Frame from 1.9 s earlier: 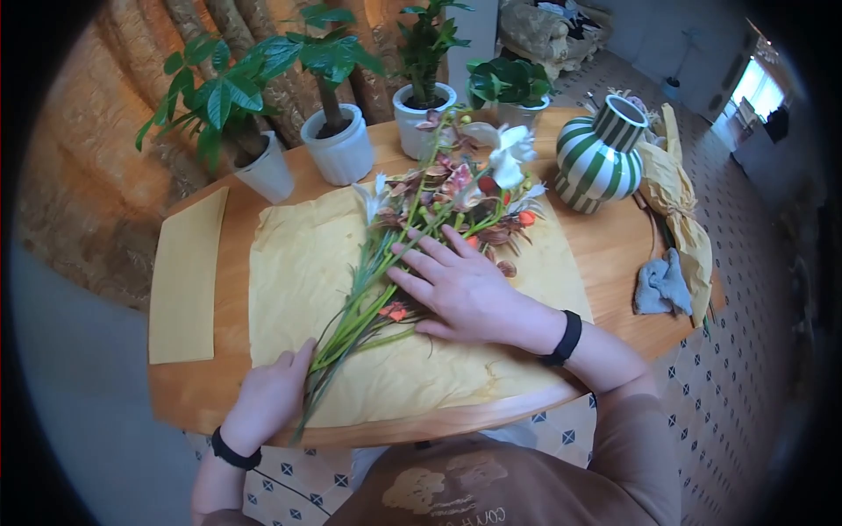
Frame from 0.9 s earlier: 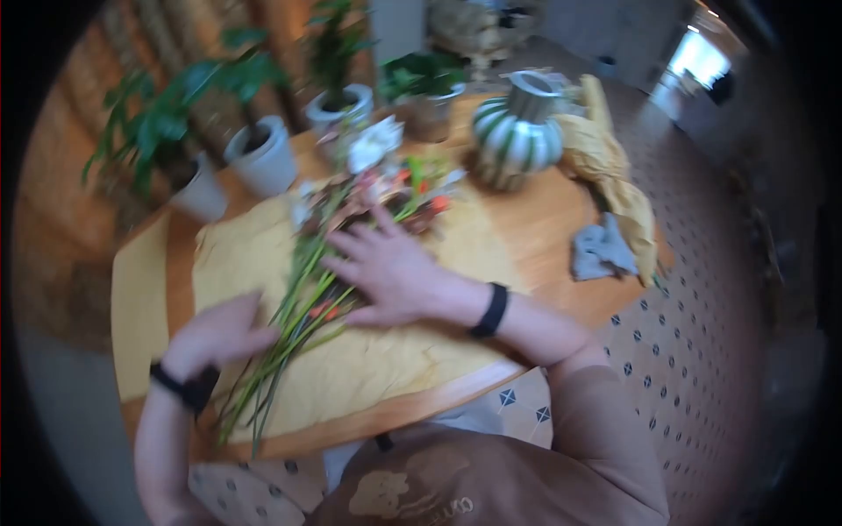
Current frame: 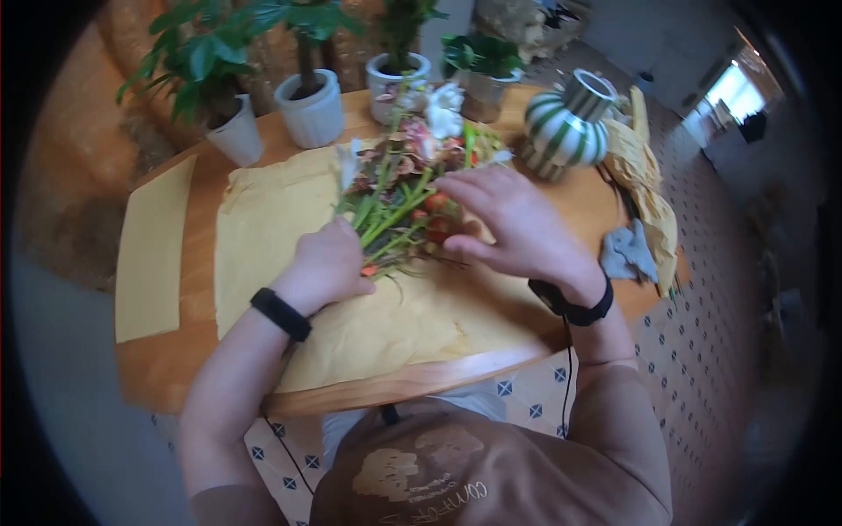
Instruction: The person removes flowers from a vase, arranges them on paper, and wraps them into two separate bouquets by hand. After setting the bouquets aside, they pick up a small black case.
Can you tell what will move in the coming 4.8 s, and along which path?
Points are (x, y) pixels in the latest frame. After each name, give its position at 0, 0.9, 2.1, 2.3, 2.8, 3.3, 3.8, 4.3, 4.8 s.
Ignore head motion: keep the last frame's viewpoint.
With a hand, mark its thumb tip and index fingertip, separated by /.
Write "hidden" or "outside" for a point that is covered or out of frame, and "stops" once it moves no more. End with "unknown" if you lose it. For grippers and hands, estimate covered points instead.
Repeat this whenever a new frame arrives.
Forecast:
bunch of mixed pink, white and orange flowers: (392, 204) (402, 189) (401, 192) (391, 186) (369, 175) (427, 102) stops
crumpled yellow wrapping paper sheet: (382, 296) (402, 280) (366, 263) (391, 250) (386, 238) (353, 257) (355, 253) (384, 218) (396, 228)
left hand: (368, 293)/(337, 222) (362, 277)/(344, 248) (370, 285)/(352, 246) (360, 265)/(352, 243) (372, 263)/(363, 244) (272, 192)/(251, 173) (253, 192)/(264, 184) (391, 283)/(392, 262) (420, 339)/(405, 290)
right hand: (451, 243)/(442, 183) (577, 290)/(569, 294) (455, 255)/(455, 207) (442, 238)/(460, 212) (399, 236)/(380, 191) (394, 247)/(378, 199) unknown

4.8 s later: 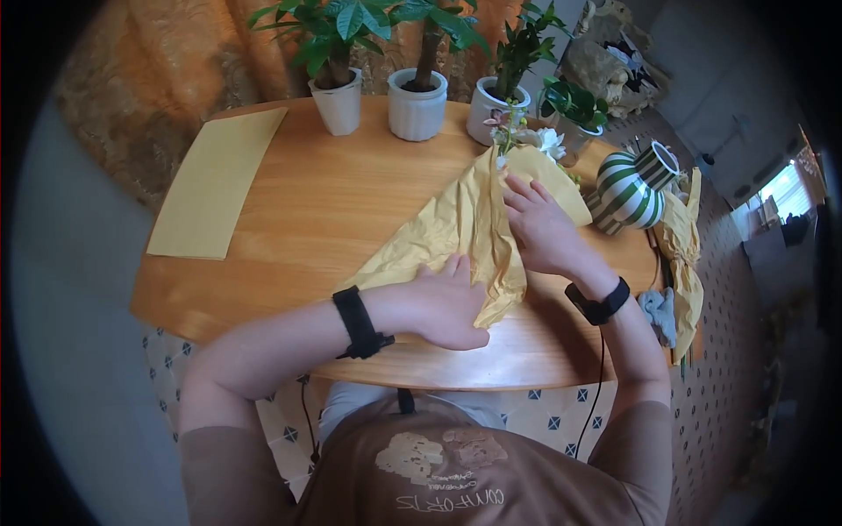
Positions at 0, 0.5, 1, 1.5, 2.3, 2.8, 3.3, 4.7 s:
crumpled yellow wrapping paper sheet: (460, 237) (454, 244) (451, 258) (454, 250) (481, 210) (480, 223) (480, 223) (468, 227)
piece of tan twine: (657, 267) (657, 267) (657, 267) (657, 267) (657, 267) (657, 267) (657, 257) (451, 247)
left hand: (477, 333)/(470, 289) (455, 329)/(462, 293) (409, 298)/(383, 249) (389, 299)/(405, 251) (441, 299)/(443, 213) (460, 313)/(445, 237) (457, 312)/(444, 237) (427, 258)/(429, 236)
right hand: (521, 237)/(503, 209) (485, 297)/(451, 226) (487, 296)/(451, 224) (480, 289)/(452, 220) (460, 233)/(457, 212) (611, 260)/(617, 249) (660, 270)/(661, 273) (476, 294)/(483, 279)

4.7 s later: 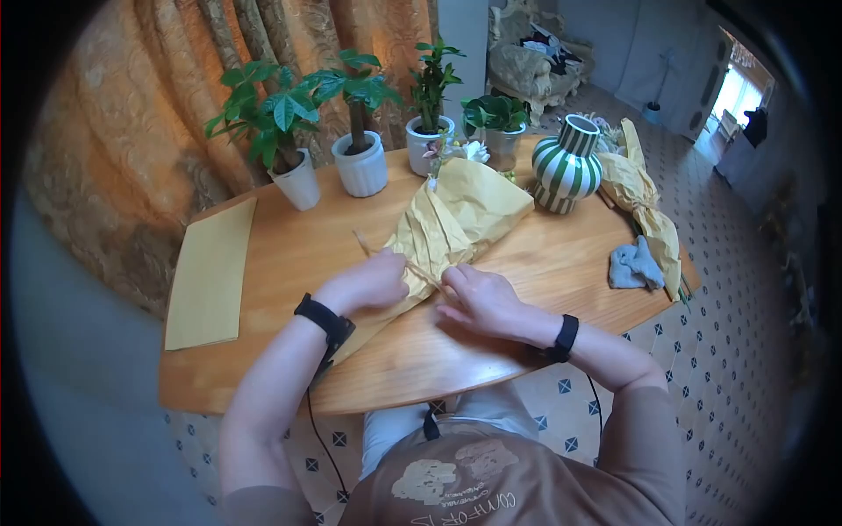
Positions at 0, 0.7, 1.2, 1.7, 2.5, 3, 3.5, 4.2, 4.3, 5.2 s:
crumpled yellow wrapping paper sheet: (428, 250) (412, 240) (405, 248) (403, 235) (399, 250) (404, 252) (378, 255) (406, 246) stops
piece of tan twine: (418, 271) (639, 278) (492, 310) (386, 363) (420, 292) (359, 275) (359, 274) (393, 251) (399, 249) (406, 261)
left hand: (400, 285)/(399, 269) (392, 314)/(388, 279) (355, 325)/(389, 283) (333, 277)/(382, 237) (345, 301)/(387, 263) (368, 328)/(392, 290) (371, 332)/(393, 291) (374, 246)/(370, 247) (389, 250)/(383, 254) (408, 267)/(405, 272)
right hand: (449, 301)/(450, 287) (650, 271)/(652, 262) (485, 363)/(483, 348) (421, 415)/(407, 410) (434, 311)/(420, 295) (451, 298)/(453, 297) (405, 279)/(407, 272) (405, 260)/(411, 256) (407, 255)/(413, 253) (405, 270)/(407, 261)

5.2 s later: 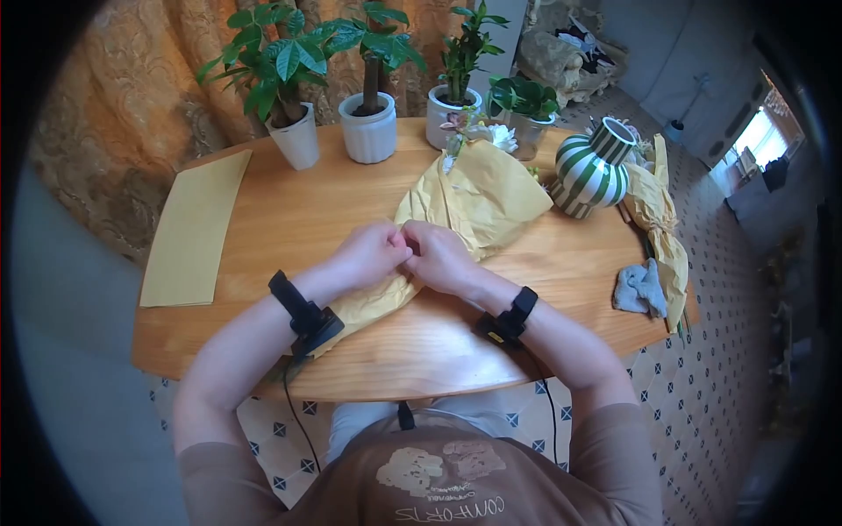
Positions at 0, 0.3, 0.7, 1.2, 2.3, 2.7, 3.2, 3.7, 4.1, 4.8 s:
left hand: (405, 251)/(400, 257) (393, 219)/(403, 214) (392, 237)/(392, 235) (397, 238)/(401, 233) (395, 240)/(389, 235) (388, 237)/(380, 233) (394, 246)/(385, 256) (388, 254)/(383, 252) (392, 246)/(395, 244) (391, 235)/(391, 240)
right hand: (401, 256)/(404, 245) (401, 252)/(407, 246) (399, 249)/(410, 245) (402, 249)/(402, 241) (401, 255)/(402, 248) (407, 271)/(407, 267) (395, 249)/(403, 245) (396, 246)/(404, 242) (396, 247)/(396, 238) (400, 239)/(402, 229)

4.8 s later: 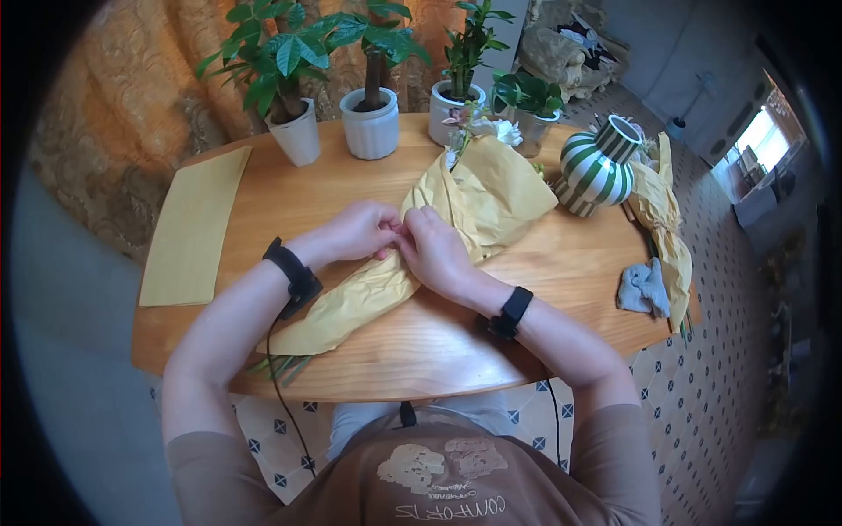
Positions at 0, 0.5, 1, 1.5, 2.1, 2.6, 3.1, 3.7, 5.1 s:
bunch of mixed pink, white and orange flowers: (483, 129) (483, 129) (483, 129) (483, 129) (473, 126) (460, 139) (325, 151) (135, 177) (177, 145)
crumpled yellow wrapping paper sheet: (414, 243) (414, 243) (433, 238) (421, 236) (404, 243) (390, 258) (265, 295) (149, 200) (183, 212)
piece of tan twine: (399, 241) (397, 248) (396, 262) (396, 262) (396, 262) (396, 262) (396, 262) (396, 262) hidden
left hand: (394, 233)/(394, 239) (390, 233)/(387, 225) (329, 357)/(297, 288) (328, 359)/(301, 306) (315, 346)/(311, 317) (268, 369)/(270, 336) (172, 432)/(163, 417) (132, 327)/(125, 314) (199, 282)/(208, 277)
right hand: (403, 238)/(406, 227) (404, 258)/(409, 250) (410, 293)/(412, 226) (415, 292)/(419, 223) (548, 316)/(557, 287) (580, 315)/(587, 298) (582, 303)/(589, 288) (584, 307)/(589, 293) (670, 277)/(676, 268)

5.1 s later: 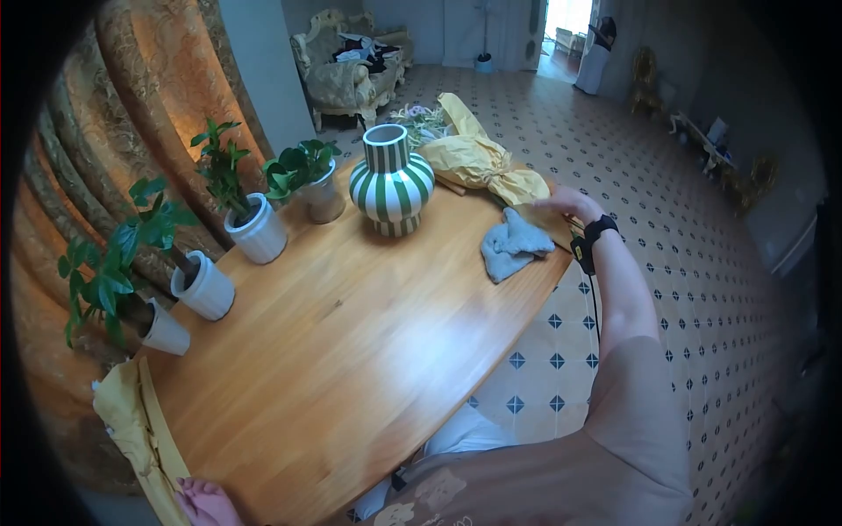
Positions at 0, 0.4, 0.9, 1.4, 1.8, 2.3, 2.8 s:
tied bouquet of pale flowers in yellow paper: (493, 171) (492, 165) (483, 128) (460, 109) (146, 466) (117, 496) (133, 462)
left hand: (178, 492)/(180, 486) (194, 481)/(194, 481) (194, 479)/(191, 468) (206, 479)/(210, 462) (222, 519)/(185, 453) outside/(139, 507) (159, 496)/(148, 475)
right hand: (534, 209)/(537, 195) (538, 201)/(532, 184) (540, 172)/(539, 155) (583, 245)/(579, 199) (307, 464)/(262, 438) outside/(210, 504) (309, 470)/(276, 441)

